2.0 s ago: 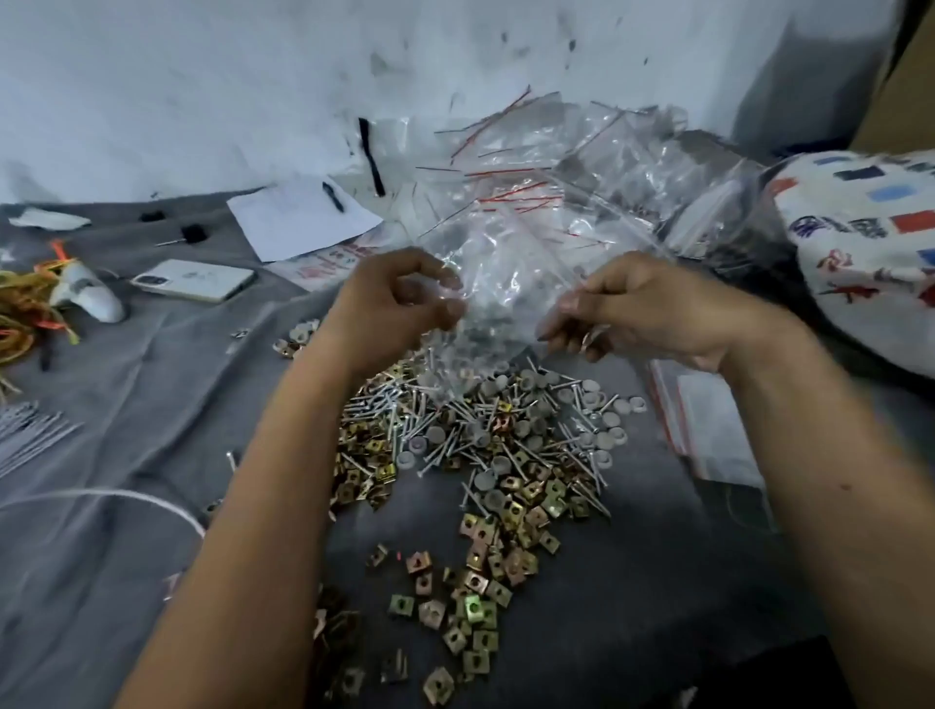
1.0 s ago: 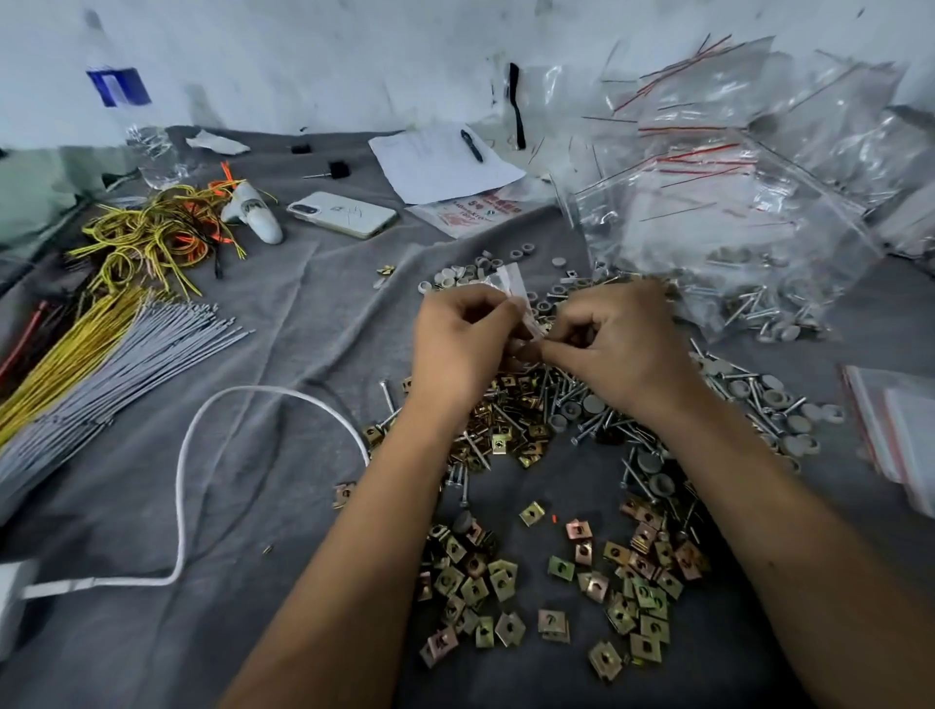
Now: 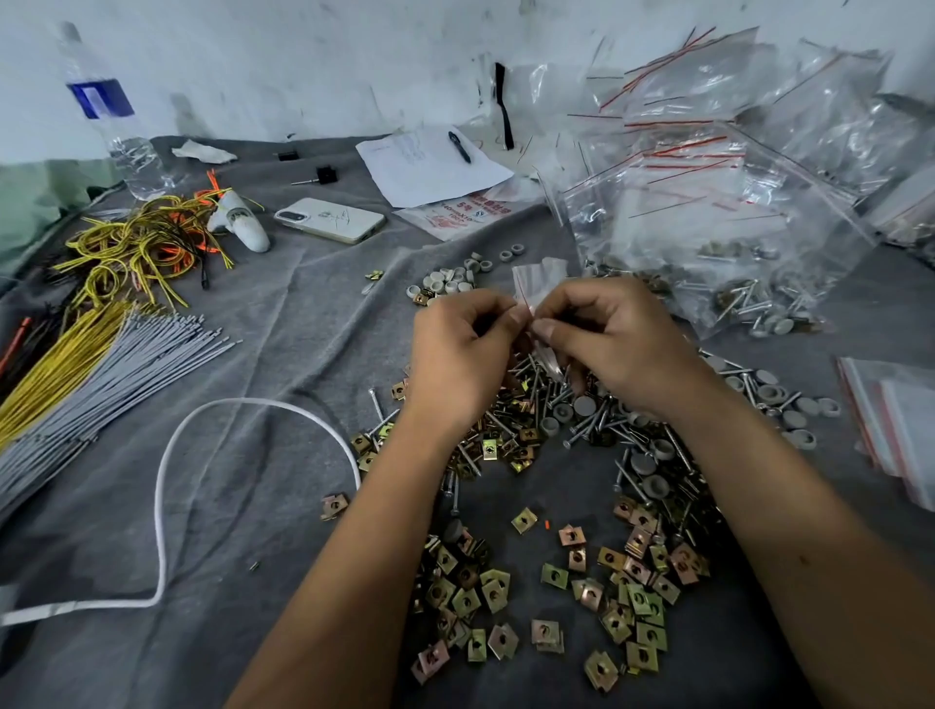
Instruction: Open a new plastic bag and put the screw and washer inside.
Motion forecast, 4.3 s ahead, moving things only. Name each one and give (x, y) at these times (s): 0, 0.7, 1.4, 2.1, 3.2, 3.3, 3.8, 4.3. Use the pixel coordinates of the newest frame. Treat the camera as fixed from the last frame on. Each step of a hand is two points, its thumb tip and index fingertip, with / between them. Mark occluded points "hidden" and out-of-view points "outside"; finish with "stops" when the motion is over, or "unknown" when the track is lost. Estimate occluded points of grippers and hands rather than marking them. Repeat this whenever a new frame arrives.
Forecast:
small clear zip bag: (538, 300) (544, 320) (523, 300) (520, 302) (462, 315) (469, 317) (514, 323) (508, 311)
left hand: (513, 309)/(526, 335) (518, 296)/(526, 319) (490, 338)/(488, 324) (492, 337)/(506, 326) (430, 331)/(448, 326) (450, 328)/(460, 333) (504, 327)/(507, 324) (489, 310)/(498, 313)
right hand: (539, 326)/(538, 335) (571, 282)/(574, 311) (587, 296)/(595, 294) (546, 313)/(560, 276) (523, 369)/(540, 356) (531, 350)/(545, 342) (539, 311)/(532, 300) (542, 312)/(530, 282)

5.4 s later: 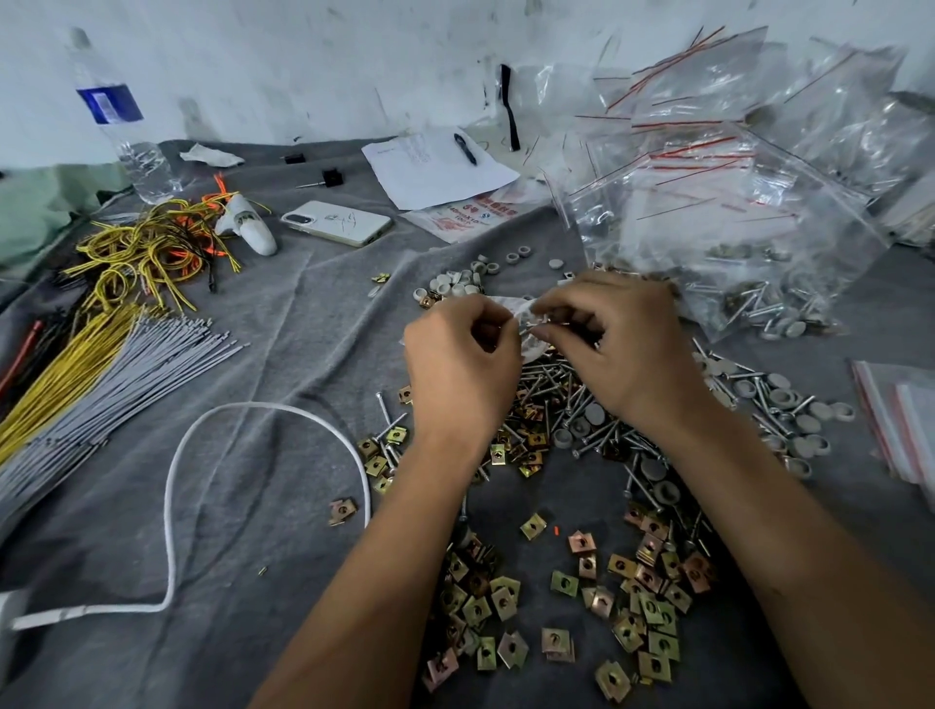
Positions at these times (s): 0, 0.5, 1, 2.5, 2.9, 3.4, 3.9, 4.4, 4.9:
small clear zip bag: (519, 325) (521, 318) (508, 310) (517, 315) (520, 319) (474, 301) (450, 282) (526, 321) (502, 311)
silver screw: (538, 319) (545, 301) hidden hidden hidden hidden hidden hidden hidden
silver screw: hidden hidden hidden hidden hidden (531, 386) (539, 321) hidden hidden
left hand: (504, 323)/(512, 328) (501, 317)/(513, 324) (487, 315)/(496, 317) (495, 314)/(501, 317) (499, 317)/(507, 319) (446, 297)/(454, 295) (422, 281)/(425, 280) (511, 313)/(515, 317) (479, 295)/(483, 294)
right hand: (537, 331)/(537, 307) (558, 295)/(567, 285) (536, 334)/(538, 314) (551, 316)/(548, 295) (536, 343)/(547, 327) (530, 388)/(539, 361) (554, 318)/(548, 304) (527, 349)/(536, 330) (545, 316)/(546, 300)

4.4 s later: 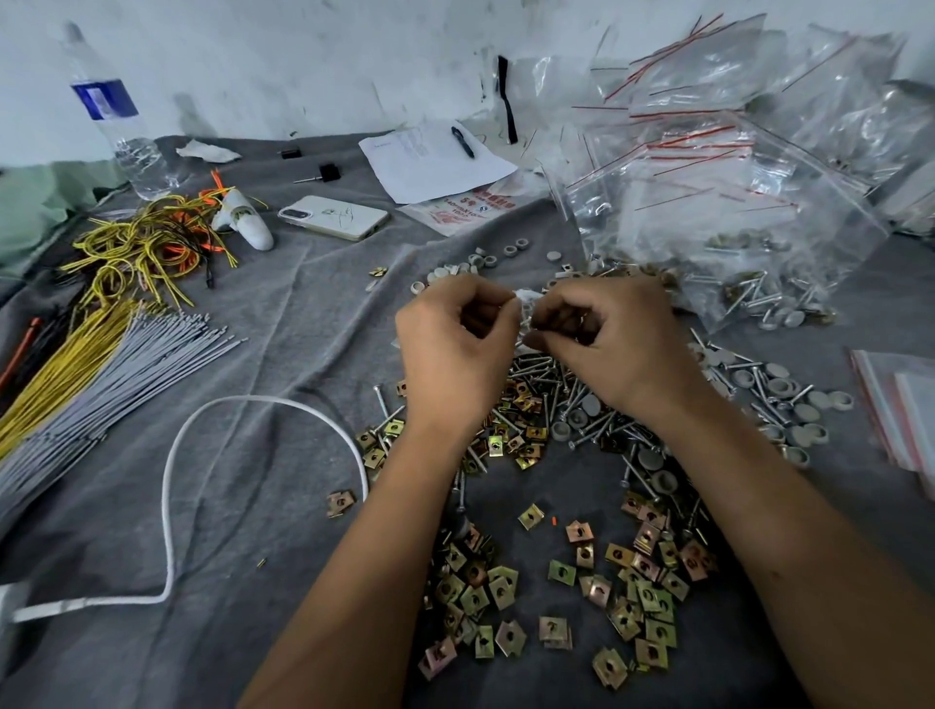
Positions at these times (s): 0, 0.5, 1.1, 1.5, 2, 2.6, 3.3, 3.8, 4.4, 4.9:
small clear zip bag: (523, 313) (499, 303) (461, 287) (516, 320) (527, 321) (517, 317) (525, 315) (519, 315) (527, 319) (528, 316)
silver screw: hidden hidden (575, 405) (561, 345) (550, 288) hidden hidden hidden hidden hidden
round gray washer: hidden hidden hidden hidden hidden (599, 399) (535, 308) hidden hidden hidden
round gray washer: (561, 430) (561, 430) (561, 430) (561, 430) (561, 430) (561, 430) (561, 430) (561, 438) (539, 315) hidden
left hand: (508, 305)/(512, 308) (475, 287)/(479, 286) (433, 279)/(438, 283) (502, 304)/(504, 312) (506, 304)/(509, 314) (500, 297)/(504, 304) (509, 301)/(513, 307) (500, 298)/(503, 302) (515, 303)/(514, 308) (510, 300)/(511, 306)
right hand: (524, 341)/(533, 321) (541, 307)/(543, 292) (576, 416)/(577, 383) (568, 348)/(571, 340) (563, 297)/(571, 290) (591, 400)/(596, 379) (543, 317)/(558, 302) (555, 451)/(552, 428) (541, 323)/(548, 309) (573, 415)/(569, 400)

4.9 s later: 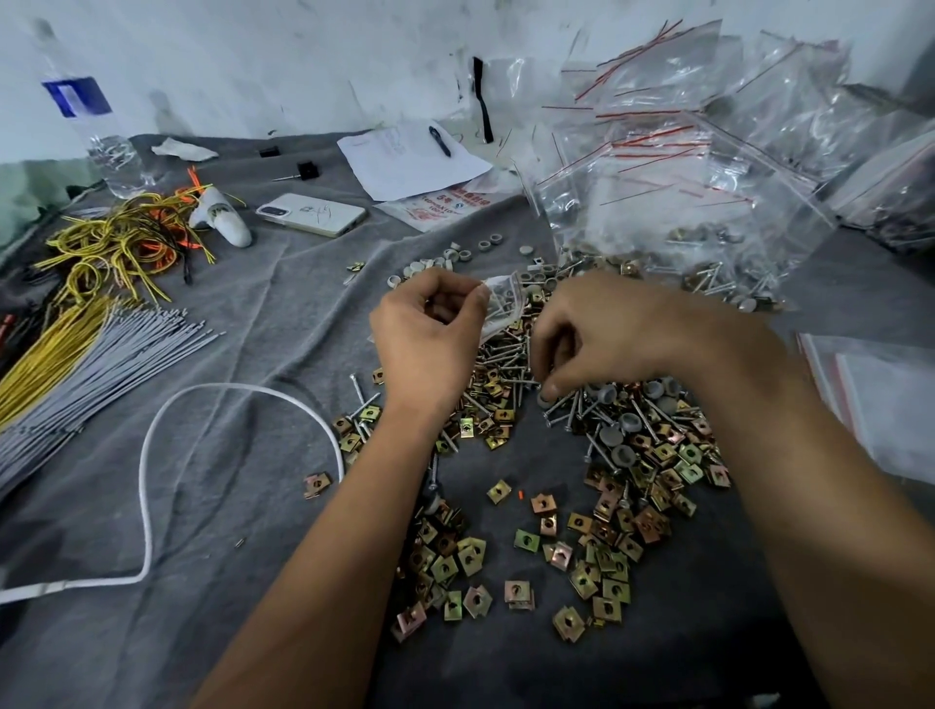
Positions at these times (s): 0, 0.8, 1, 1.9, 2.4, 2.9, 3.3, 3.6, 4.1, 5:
small clear zip bag: (497, 304) (499, 309) (507, 308) (503, 303) (492, 305) (455, 281) (405, 304) (441, 309) (458, 314) (407, 292)
round gray washer: (545, 396) (505, 303) hidden hidden hidden hidden hidden hidden hidden hidden
square brass clip nut: hidden hidden hidden hidden hidden hidden (459, 419) (450, 320) hidden hidden
left hand: (479, 289)/(480, 295) (490, 293)/(489, 299) (494, 294)/(493, 301) (481, 290)/(483, 295) (480, 290)/(482, 298) (429, 268)/(433, 271) (385, 286)/(384, 290) (421, 299)/(424, 302) (429, 301)/(430, 304) (378, 287)/(383, 288)
right hand: (539, 397)/(535, 383) (510, 316)/(513, 300) (520, 306)/(524, 288) (550, 347)/(541, 343) (492, 310)/(500, 288) (477, 403)/(467, 392) (459, 429)/(451, 413) (464, 341)/(449, 314) (471, 307)/(482, 335) (435, 438)/(432, 417)

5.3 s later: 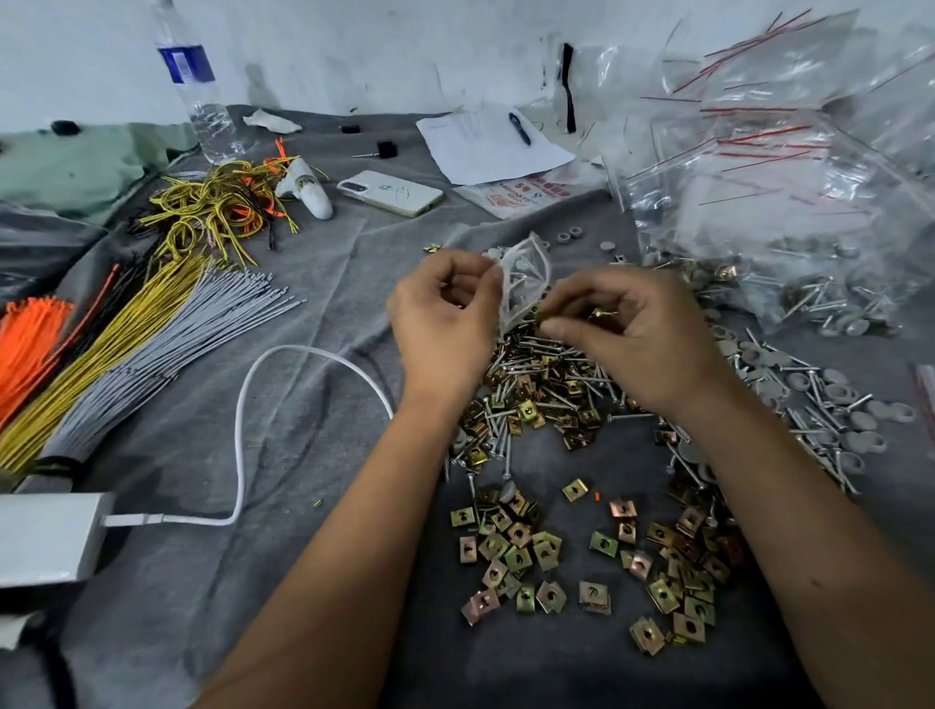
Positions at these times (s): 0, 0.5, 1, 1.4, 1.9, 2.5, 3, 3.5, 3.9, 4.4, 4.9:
small clear zip bag: (520, 282) (546, 304) (527, 288) (512, 281) (531, 294) (534, 301) (505, 279) (503, 281) (500, 280) (517, 287) (548, 307)
square brass clip nut: hidden hidden hidden (515, 428) (538, 307) hidden hidden hidden hidden hidden hidden
square brass clip nut: hidden hidden hidden hidden hidden hidden hidden hidden (491, 387) (545, 313) hidden
left hand: (491, 273)/(494, 276) (531, 289)/(530, 290) (501, 275)/(505, 279) (484, 271)/(486, 274) (512, 280)/(512, 284) (511, 283)/(514, 285) (477, 270)/(481, 273) (474, 266)/(479, 270) (469, 264)/(474, 266) (488, 270)/(492, 275) (528, 285)/(530, 289)
right hand: (543, 330)/(540, 310) (558, 324)/(565, 286) (533, 345)/(547, 326) (506, 440)/(512, 414) (552, 309)/(554, 298) (547, 299)/(566, 300) (518, 402)/(513, 370) (541, 337)/(549, 338) (495, 391)/(482, 376) (542, 318)/(551, 314) (561, 288)/(551, 263)

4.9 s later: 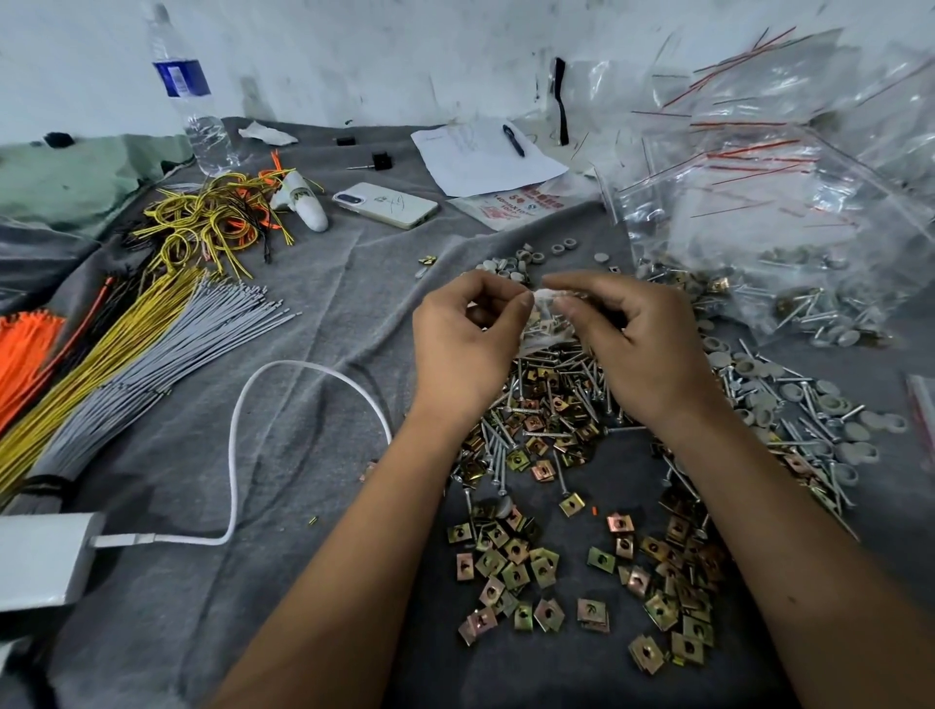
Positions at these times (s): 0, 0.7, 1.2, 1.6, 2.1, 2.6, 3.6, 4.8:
small clear zip bag: (544, 320) (544, 321) (465, 330) (484, 338) (480, 313) (452, 283) (437, 277) (384, 277)
left hand: (523, 299)/(525, 302) (519, 299)/(521, 301) (564, 315)/(560, 318) (643, 358)/(632, 354) (540, 305)/(494, 299) (428, 286)/(433, 301) (420, 279)/(421, 296) (369, 272)/(368, 295)
right hand: (556, 302)/(546, 277) (591, 304)/(572, 297) (567, 332)/(578, 298) (580, 293)/(573, 297) (583, 285)/(541, 278) (507, 431)/(498, 417) (533, 330)/(520, 345) (430, 409)/(437, 382)

